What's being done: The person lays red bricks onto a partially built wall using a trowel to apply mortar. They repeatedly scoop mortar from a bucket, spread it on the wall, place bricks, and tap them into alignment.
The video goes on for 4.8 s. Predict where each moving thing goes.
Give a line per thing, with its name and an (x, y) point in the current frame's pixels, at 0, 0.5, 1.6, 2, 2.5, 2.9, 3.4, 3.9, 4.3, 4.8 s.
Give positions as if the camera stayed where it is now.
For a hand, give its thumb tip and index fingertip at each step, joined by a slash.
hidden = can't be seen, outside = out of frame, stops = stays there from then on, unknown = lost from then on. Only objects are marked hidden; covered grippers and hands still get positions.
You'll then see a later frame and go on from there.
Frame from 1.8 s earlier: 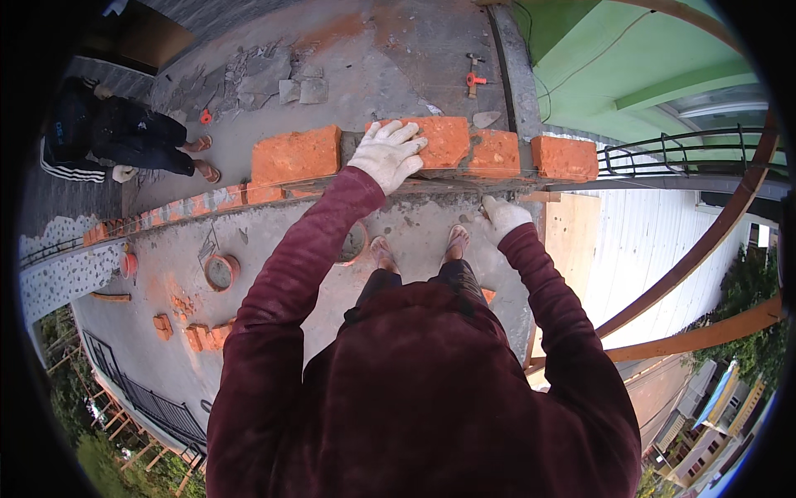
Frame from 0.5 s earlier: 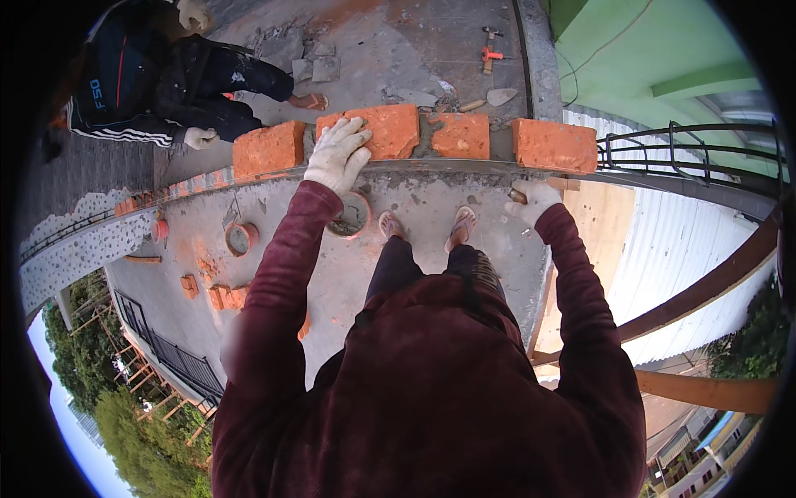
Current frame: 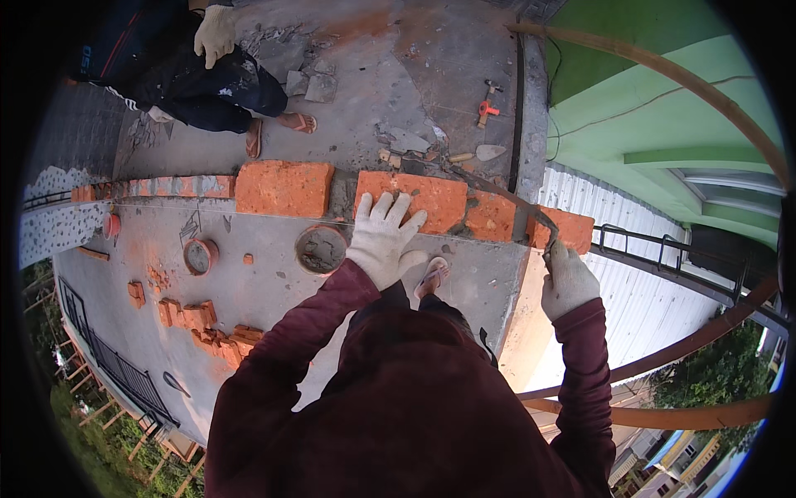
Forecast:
steel trowel with wooden handle: (512, 199) hidden (567, 183) (390, 295) (363, 262) (348, 243) (365, 254) (361, 274) (355, 275) (381, 315)
orange mortar bucket: (321, 249) (321, 249) (321, 249) (321, 249) (311, 254) (322, 260) (341, 265) stops
left hand: (420, 255)/(420, 213) (423, 266)/(421, 219) (399, 314)/(392, 285) (366, 363)/(351, 353) (311, 265)/(300, 264) (348, 265)/(352, 263) (319, 266)/(319, 267) (330, 272)/(339, 277) (311, 274)/(321, 275) (295, 328)/(295, 331)
right hand: (549, 276)/(553, 253) (428, 230)/(433, 218) (581, 311)/(575, 270) (415, 310)/(418, 302) (343, 238)/(344, 231) (374, 262)/(374, 254) (379, 267)/(382, 263) (372, 290)/(373, 286) (376, 294)/(377, 291) (420, 347)/(418, 341)

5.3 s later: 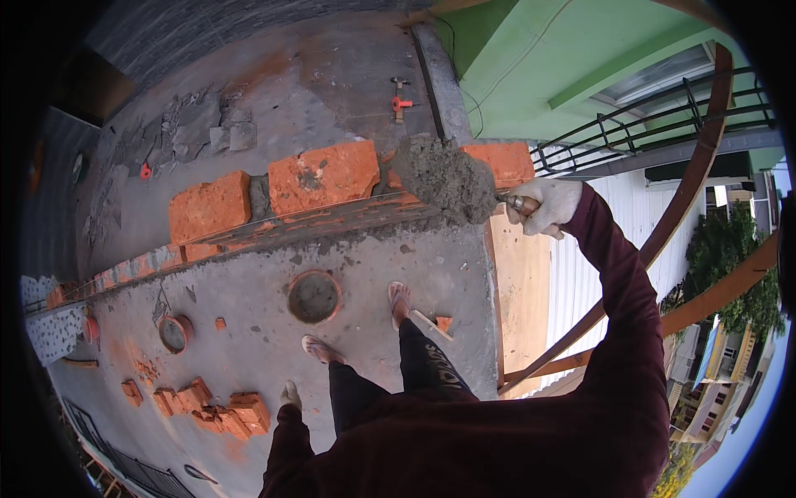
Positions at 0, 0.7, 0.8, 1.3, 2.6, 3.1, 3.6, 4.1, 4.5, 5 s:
steel trowel with wooden handle: (458, 184) (483, 159) (502, 155) (501, 211) (526, 220) (328, 294) (331, 293) (357, 291) (339, 324) (318, 354)
orange mortar bucket: (315, 296) (315, 296) (315, 296) (315, 296) (315, 296) (315, 296) (320, 294) (327, 292) (314, 314) (288, 352)
left hand: (283, 375)/(292, 384) (292, 382)/(291, 388) (292, 371)/(292, 375) (299, 355)/(298, 355) (305, 371)/(305, 370) (297, 315)/(284, 321) (306, 304)/(311, 306) (319, 291)/(322, 301) (299, 316)/(304, 323) (261, 344)/(273, 349)
right hand: (534, 232)/(523, 224) (527, 188)/(525, 178) (538, 199)/(539, 190) (516, 236)/(500, 251) (539, 251)/(544, 244) (353, 301)/(352, 294) (349, 291)/(345, 285) (375, 293)/(376, 291) (364, 334)/(365, 329) (369, 370)/(368, 362)

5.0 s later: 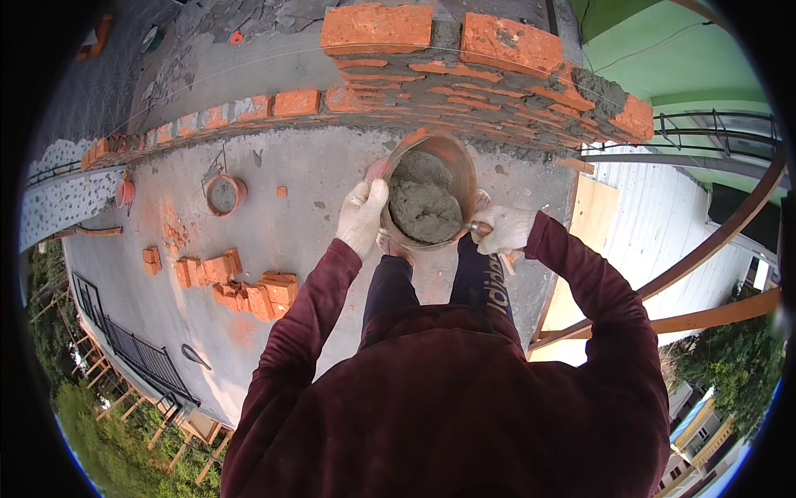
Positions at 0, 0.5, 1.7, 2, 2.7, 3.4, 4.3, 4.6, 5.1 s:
steel trowel with wooden handle: (435, 215) (595, 142) (644, 94) (626, 106) (621, 108) (618, 159) (616, 178) (527, 168) (497, 179)
orange mortar bucket: (425, 190) (451, 181) (457, 181) (446, 178) (442, 175) (452, 175) (495, 173) (523, 179) (530, 196)
left hand: (384, 179)/(392, 191) (376, 189)/(388, 192) (386, 184)/(395, 188) (383, 177)/(389, 182) (376, 174)/(382, 179) (381, 171)/(386, 180) (422, 150)/(426, 163) (475, 139)/(465, 148) (507, 148)/(479, 144)
right hand: (486, 247)/(487, 239) (643, 198)/(637, 183) (658, 132)/(657, 134) (649, 131)/(647, 138) (640, 131)/(642, 131) (645, 194)/(645, 184) (627, 218)/(630, 210) (552, 201)/(555, 178) (542, 225)/(541, 211)

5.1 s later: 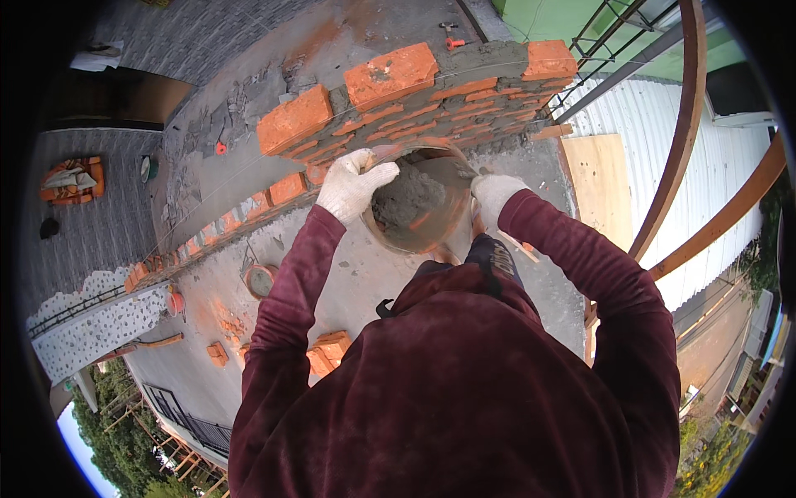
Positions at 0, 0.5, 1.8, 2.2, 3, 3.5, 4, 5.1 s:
steel trowel with wooden handle: (429, 189) (428, 215) (556, 45) (536, 28) (540, 102) (427, 121) (428, 149) (446, 222)
orange mortar bucket: (420, 197) (427, 192) (390, 197) (396, 187) (372, 226) (337, 251) (360, 255) (410, 218)
left hand: (394, 168)/(378, 177) (407, 154)/(385, 165) (346, 203)/(348, 211) (352, 193)/(353, 202) (330, 224)/(329, 234) (299, 261)/(305, 261) (319, 273)/(324, 273) (396, 263)/(399, 265)
right hand: (488, 207)/(484, 195) (467, 250)/(467, 243) (598, 68)/(594, 64) (573, 57)/(566, 44) (540, 120)/(524, 127) (425, 141)/(413, 150) (432, 175)/(433, 177) (461, 249)/(464, 242)

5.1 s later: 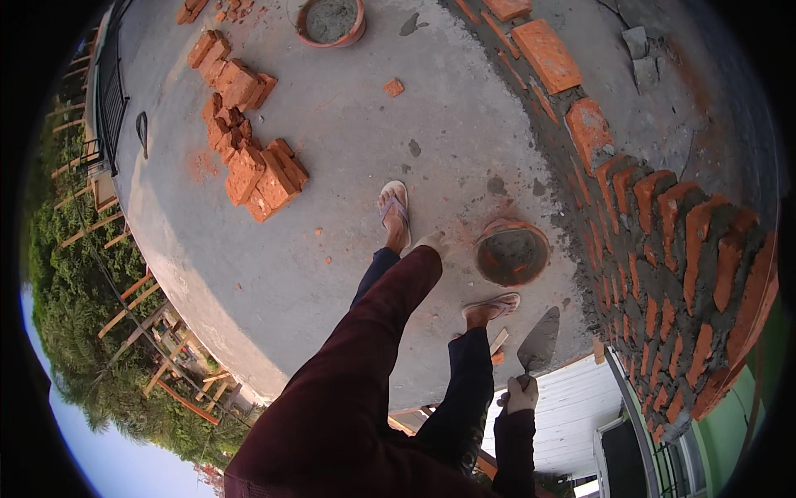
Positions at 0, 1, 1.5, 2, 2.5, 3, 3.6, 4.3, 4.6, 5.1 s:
steel trowel with wooden handle: (537, 346) (490, 281) (385, 364) (664, 493) outside (471, 442) (527, 446) (663, 472) (691, 449) (690, 453)
red brick with white patches: (276, 177) (265, 178) (264, 314) (597, 471) (698, 461) (693, 405) (681, 399) stops
left hand: (449, 243)/(443, 240) (268, 188)/(263, 162) (135, 263)/(268, 220) outside/(636, 435) unknown
right hand: (512, 379)/(520, 379) (477, 346)/(489, 338) (282, 457)/(325, 415) outside outside/(553, 491) (467, 436)/(458, 432) (515, 447)/(506, 446) (634, 481)/(636, 481) (666, 456)/(665, 455) (668, 457)/(668, 458)

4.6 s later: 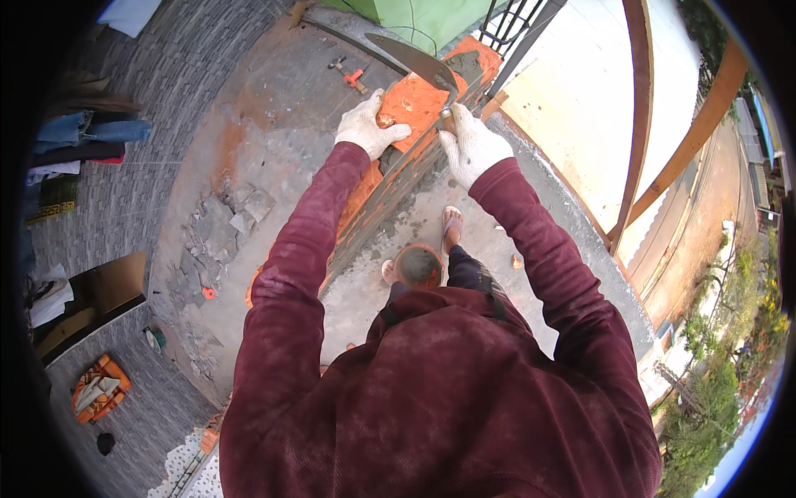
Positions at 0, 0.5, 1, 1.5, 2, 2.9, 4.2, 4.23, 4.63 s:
steel trowel with wooden handle: (425, 70) (425, 76) (398, 98) (404, 111) (417, 103) (352, 130) (415, 170) (409, 177) (453, 286)
red brick with white patches: (415, 105) (408, 113) (411, 106) (415, 104) (417, 107) (386, 127) (424, 108) stops
left hand: (409, 130)/(377, 90) (391, 132)/(362, 106) (388, 130)/(366, 110) (386, 132)/(366, 111) (388, 131)/(368, 110) (464, 157)/(435, 118) (401, 373)/(397, 368) (403, 375)/(399, 369) (434, 391)/(435, 384)
right hand: (446, 137)/(461, 110) (438, 151)/(451, 120) (424, 170)/(434, 140) (421, 180)/(434, 150) (431, 167)/(443, 136) (399, 129)/(396, 120) (427, 193)/(404, 214) (418, 197)/(397, 219) (460, 303)/(462, 300)

